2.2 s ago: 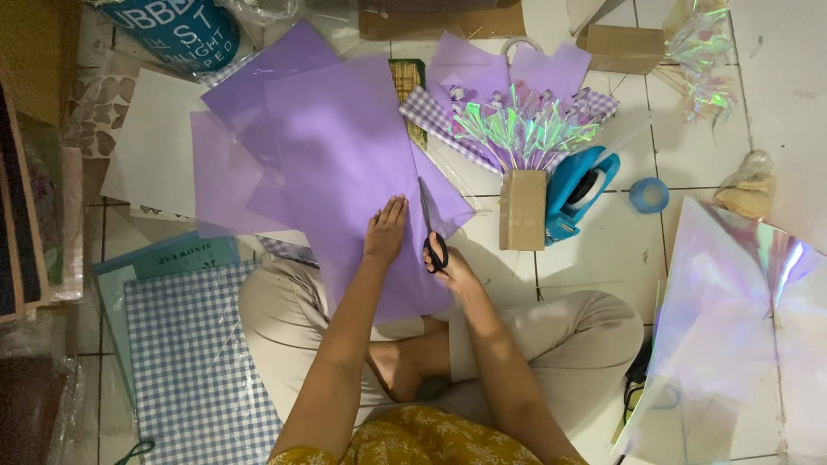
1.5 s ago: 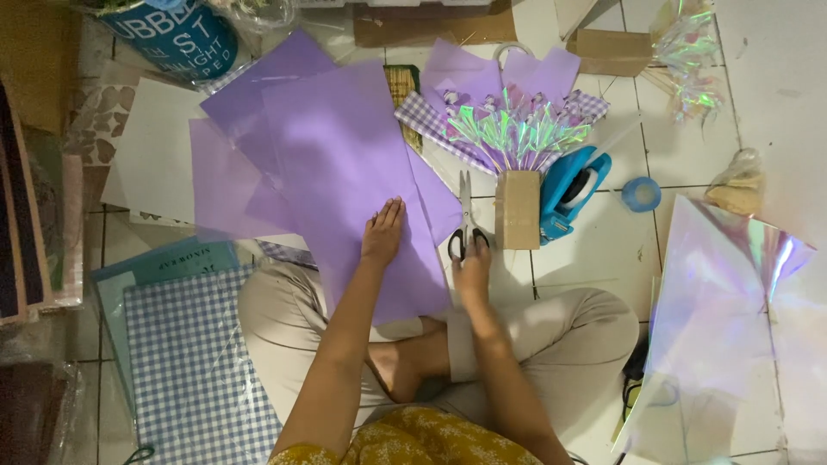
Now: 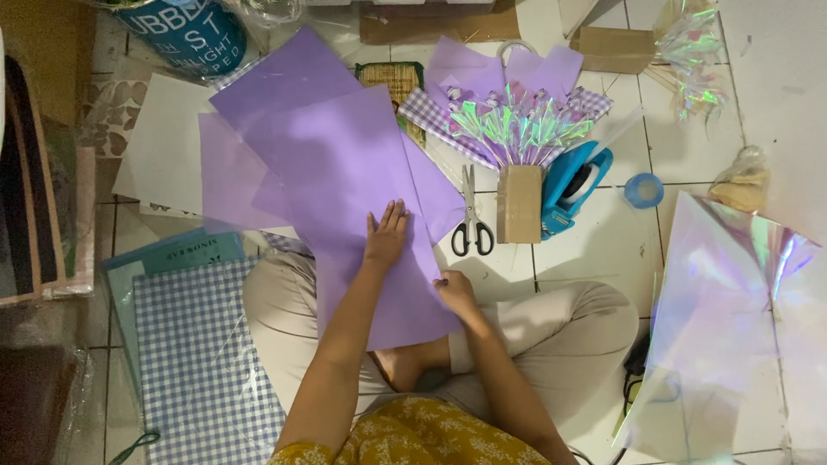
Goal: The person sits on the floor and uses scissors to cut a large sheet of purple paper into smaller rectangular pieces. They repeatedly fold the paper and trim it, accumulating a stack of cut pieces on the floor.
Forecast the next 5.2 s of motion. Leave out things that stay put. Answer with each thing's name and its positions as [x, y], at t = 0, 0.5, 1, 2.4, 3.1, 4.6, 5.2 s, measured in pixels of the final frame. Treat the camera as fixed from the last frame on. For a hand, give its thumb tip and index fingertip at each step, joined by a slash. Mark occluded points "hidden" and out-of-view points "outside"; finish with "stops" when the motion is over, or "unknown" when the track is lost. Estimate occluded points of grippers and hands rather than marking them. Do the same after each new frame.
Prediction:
black-handled scissors: [470, 217] [470, 217] [470, 217] [446, 262] [448, 262] [431, 250] [429, 248]
left hand: [397, 231]/[406, 215] [403, 235]/[407, 214] [410, 234]/[409, 210] [421, 248]/[409, 209] [422, 248]/[409, 208] [399, 234]/[407, 211] [397, 232]/[407, 210]
right hand: [435, 281]/[438, 288] [431, 263]/[434, 262] [436, 260]/[438, 256] [446, 255]/[445, 291] [447, 265]/[451, 296] [431, 248]/[425, 276] [430, 246]/[425, 273]

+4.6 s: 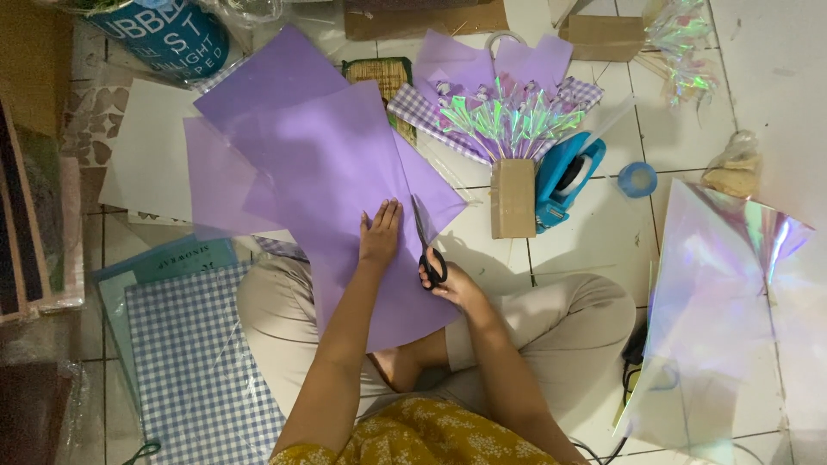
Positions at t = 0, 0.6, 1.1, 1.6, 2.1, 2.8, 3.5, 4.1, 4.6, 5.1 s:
black-handled scissors: [425, 245] [423, 244] [423, 239] [424, 237] [425, 237] [425, 238] [422, 232] [421, 230] [427, 235] [459, 214]
left hand: [393, 230]/[400, 206] [391, 228]/[400, 206] [390, 228]/[399, 206] [392, 230]/[399, 207] [394, 224]/[401, 204] [399, 230]/[406, 185] stops
right hand: [425, 244]/[420, 271] [424, 242]/[420, 269] [422, 239]/[419, 264] [421, 236]/[420, 260] [422, 236]/[421, 261] [423, 238]/[422, 263] [422, 231]/[417, 256] [420, 227]/[416, 253] [420, 237]/[426, 260] [446, 243]/[445, 239]

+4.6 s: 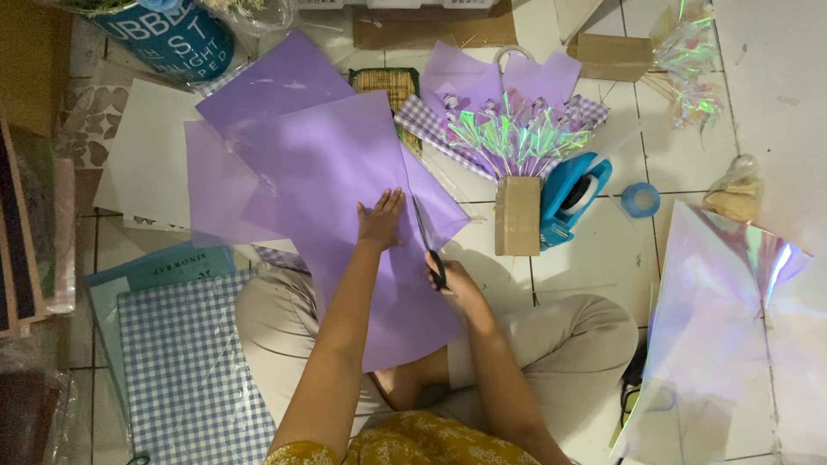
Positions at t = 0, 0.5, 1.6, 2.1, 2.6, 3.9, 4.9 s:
black-handled scissors: [429, 249] [461, 229] [462, 227] [462, 227] [462, 227] [456, 237] [444, 281]
light purple paper sheet: [360, 230] [361, 230] [370, 272] stops
left hand: [401, 243]/[402, 196] [402, 243]/[403, 196] [401, 240]/[404, 209] [400, 240]/[406, 209] [401, 240]/[405, 210] stops
right hand: [422, 253]/[427, 275] [448, 259]/[447, 254] [437, 304]/[445, 313] [431, 291]/[434, 299] [430, 292]/[433, 291] [453, 264]/[468, 261] [443, 280]/[444, 312]

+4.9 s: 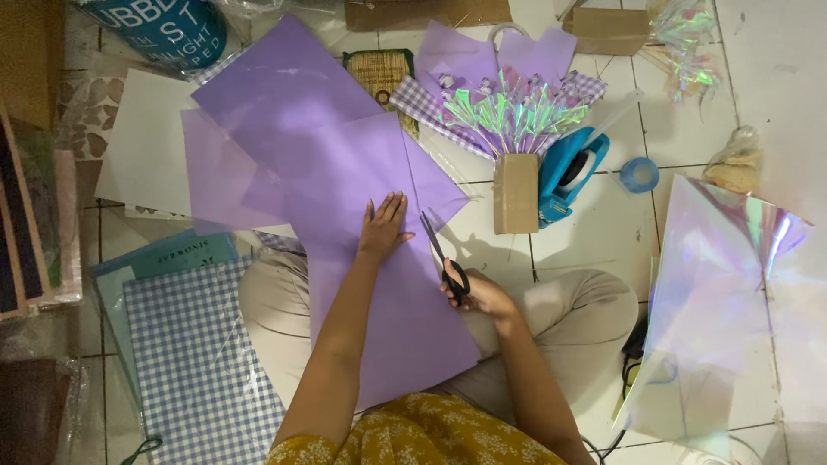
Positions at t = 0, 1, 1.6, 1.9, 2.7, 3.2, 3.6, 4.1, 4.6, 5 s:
black-handled scissors: [442, 260] [430, 251] [428, 252] [428, 249] [426, 243] stops
left hand: [413, 235]/[405, 198] [414, 236]/[406, 196] [414, 236]/[406, 196] [414, 236]/[405, 196] [414, 237]/[404, 195] [414, 238]/[404, 196] [414, 237]/[406, 197] [399, 220]/[403, 197] stops
right hand: [441, 257]/[444, 290] [429, 250]/[424, 279] [430, 250]/[421, 278] [428, 246]/[419, 274] [425, 240]/[417, 267] stops

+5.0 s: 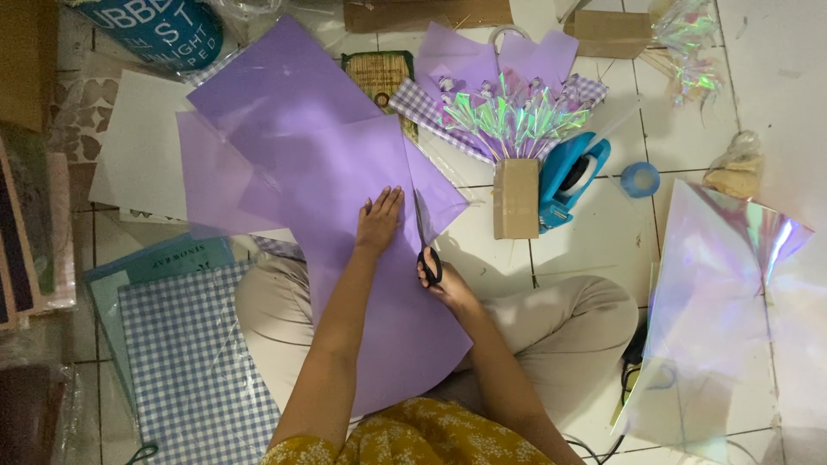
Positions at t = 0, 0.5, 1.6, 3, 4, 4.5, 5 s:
black-handled scissors: [424, 244] [421, 240] [421, 232] [422, 218] [419, 212] [418, 197] [418, 190]
right hand: [423, 245]/[417, 269] [422, 240]/[414, 263] [422, 233]/[415, 256] [421, 219]/[416, 242] [418, 211]/[413, 234] [415, 195]/[411, 219] [414, 188]/[411, 212]

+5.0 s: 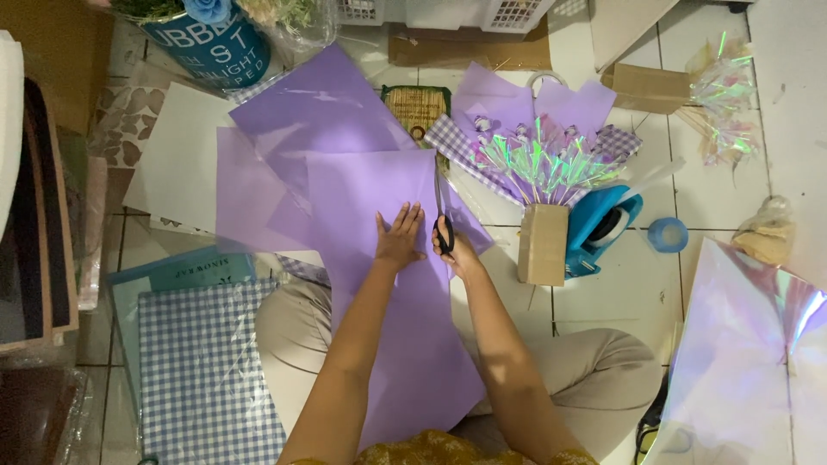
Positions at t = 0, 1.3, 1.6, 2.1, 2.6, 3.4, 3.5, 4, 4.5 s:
black-handled scissors: [442, 213] [445, 206] [461, 233] [490, 262] stops
light purple paper sheet: hidden [392, 294] [394, 296] [396, 288] [389, 290] [233, 231] [246, 238] [339, 226] [342, 235]
right hand: [439, 211]/[432, 234] [443, 205]/[433, 227] [456, 241]/[463, 258] [447, 289]/[457, 268] [444, 292]/[450, 273] [452, 294]/[457, 262] [435, 315]/[436, 281] [454, 287]/[466, 259] [450, 284]/[472, 257]

